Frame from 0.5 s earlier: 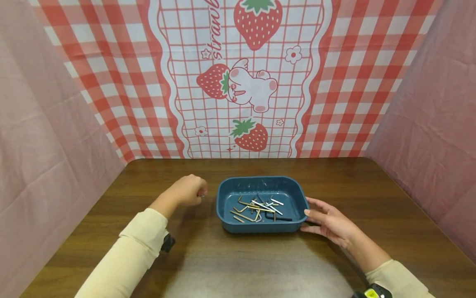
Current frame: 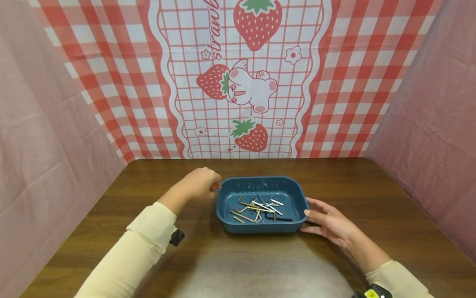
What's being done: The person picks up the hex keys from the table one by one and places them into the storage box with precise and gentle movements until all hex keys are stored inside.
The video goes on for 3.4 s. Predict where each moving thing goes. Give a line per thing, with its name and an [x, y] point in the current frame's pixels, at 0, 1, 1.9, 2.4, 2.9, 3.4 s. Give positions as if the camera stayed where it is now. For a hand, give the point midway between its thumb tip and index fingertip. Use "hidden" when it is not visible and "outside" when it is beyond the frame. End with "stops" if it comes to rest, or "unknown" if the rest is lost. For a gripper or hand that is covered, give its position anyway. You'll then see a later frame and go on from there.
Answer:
small dark hex key: [215, 195] [257, 196] [265, 202] stops
left hand: [220, 190] [254, 187] [268, 194] [266, 197] [265, 195] [270, 187]

